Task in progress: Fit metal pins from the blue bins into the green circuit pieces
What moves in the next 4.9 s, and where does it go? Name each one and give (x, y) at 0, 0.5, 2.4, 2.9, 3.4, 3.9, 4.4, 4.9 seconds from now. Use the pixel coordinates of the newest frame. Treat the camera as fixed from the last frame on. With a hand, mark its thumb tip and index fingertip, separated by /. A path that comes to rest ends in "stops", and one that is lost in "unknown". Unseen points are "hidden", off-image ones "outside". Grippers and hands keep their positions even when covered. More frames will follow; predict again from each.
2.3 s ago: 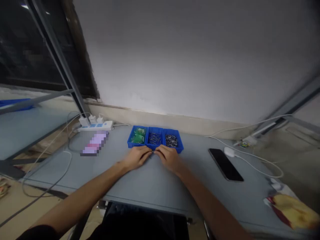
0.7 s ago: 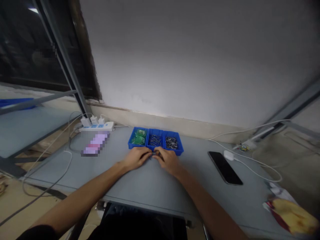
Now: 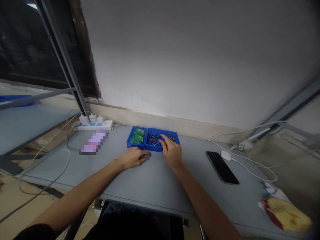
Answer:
left hand: (149, 159)/(150, 158) (148, 159)/(149, 160) (150, 153)/(149, 154) (149, 153)/(149, 154) (148, 155)/(148, 155) (148, 156)/(148, 156) (148, 151)/(148, 151) (148, 152)/(151, 151)
right hand: (161, 141)/(160, 137) (201, 150)/(208, 151) (248, 180)/(236, 175) unknown

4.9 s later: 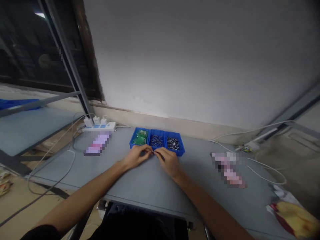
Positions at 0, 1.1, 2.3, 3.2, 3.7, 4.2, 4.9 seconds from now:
blue plastic bin: (140, 138) (140, 138) (140, 139) (132, 147) (133, 160) (128, 160) (127, 145)
pile of green plastic packets: (141, 137) (141, 137) (141, 138) (132, 146) (141, 166) (141, 172) (152, 174)
left hand: (151, 153)/(153, 152) (150, 156)/(150, 159) (132, 135)/(132, 131) (126, 146)/(122, 150) (137, 162)/(135, 157) (133, 157)/(130, 155) (125, 143)/(123, 140)
right hand: (155, 153)/(152, 153) (153, 155)/(153, 155) (165, 143)/(164, 142) (163, 147)/(161, 149) (153, 180)/(154, 167) (143, 172)/(138, 165) (147, 177)/(142, 171)

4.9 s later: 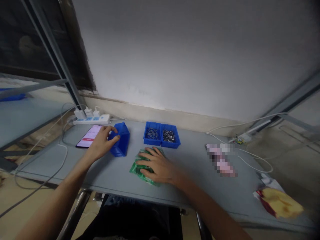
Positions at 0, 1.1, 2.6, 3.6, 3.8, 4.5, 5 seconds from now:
blue plastic bin: (120, 139) (136, 131) stops
small green plastic packet: hidden (125, 169) (147, 138) (150, 139) (148, 138) (138, 128) (136, 129)
left hand: (118, 137)/(116, 134) (129, 131)/(129, 128) (147, 133)/(149, 130) (147, 141)/(145, 141) (145, 138)/(143, 135) (135, 123)/(133, 121) (132, 156)/(139, 153)
right hand: (141, 170)/(136, 165) (168, 141)/(166, 139) (156, 141)/(149, 137) (154, 142)/(156, 134) (155, 142)/(151, 140) (157, 139)/(156, 143) (156, 140)/(157, 145)

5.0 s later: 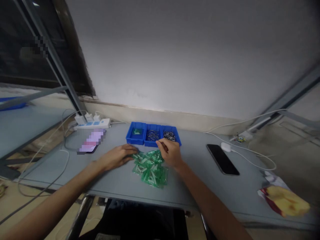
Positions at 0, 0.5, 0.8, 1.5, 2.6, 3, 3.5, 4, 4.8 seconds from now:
small green plastic packet: (137, 157) (142, 141) (153, 138) (149, 140) hidden hidden (136, 133) stops
left hand: (133, 159)/(140, 155) (139, 139)/(140, 140) (151, 136)/(149, 134) (144, 140)/(145, 139) (142, 134)/(142, 136) (144, 141)/(146, 141) (149, 192)/(158, 169) (147, 177)/(154, 167) (146, 139)/(149, 136)
right hand: (157, 142)/(158, 147) (154, 146)/(151, 139) (159, 141)/(156, 140) (157, 144)/(152, 142) (156, 145)/(157, 147) (154, 152)/(155, 148) (153, 150)/(153, 151) (154, 154)/(154, 151) (154, 148)/(147, 141)

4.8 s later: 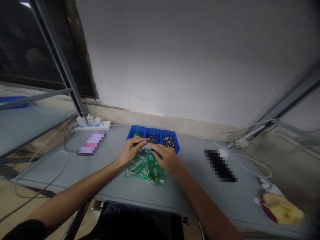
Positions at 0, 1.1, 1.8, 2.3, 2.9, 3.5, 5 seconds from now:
small green plastic packet: (146, 149) (148, 148) (140, 129) (137, 133) stops
small green plastic packet: hidden hidden hidden hidden (153, 156) (150, 145) (148, 148)
left hand: (147, 142)/(150, 140) (142, 146)/(146, 144) (140, 130)/(137, 123) (146, 153)/(149, 150) (153, 154)/(154, 155) (147, 143)/(147, 139) (149, 151)/(148, 143)
right hand: (154, 151)/(148, 144) (154, 148)/(153, 149) (157, 145)/(156, 150) (160, 143)/(159, 148) (162, 150)/(157, 149) (158, 148)/(153, 146) (151, 150)/(155, 141)

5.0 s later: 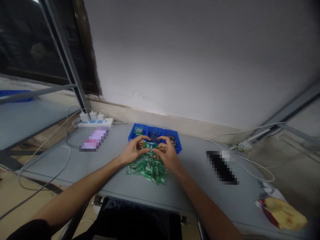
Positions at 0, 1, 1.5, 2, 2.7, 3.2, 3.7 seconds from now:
small green plastic packet: (150, 147) (151, 140) (139, 133) stops
small green plastic packet: hidden hidden hidden (152, 155) (152, 150) (151, 148) (148, 148)
left hand: (151, 149)/(150, 141) (144, 137)/(143, 142) (138, 130)/(137, 130) (146, 149)/(147, 148) (148, 149)/(151, 148) (145, 146)/(151, 146) (145, 146)/(146, 143)
right hand: (153, 149)/(157, 140) (158, 143)/(161, 154) (163, 141)/(163, 150) (154, 161)/(152, 152) (157, 147)/(155, 146) (156, 145)/(160, 155) (154, 150)/(153, 150)

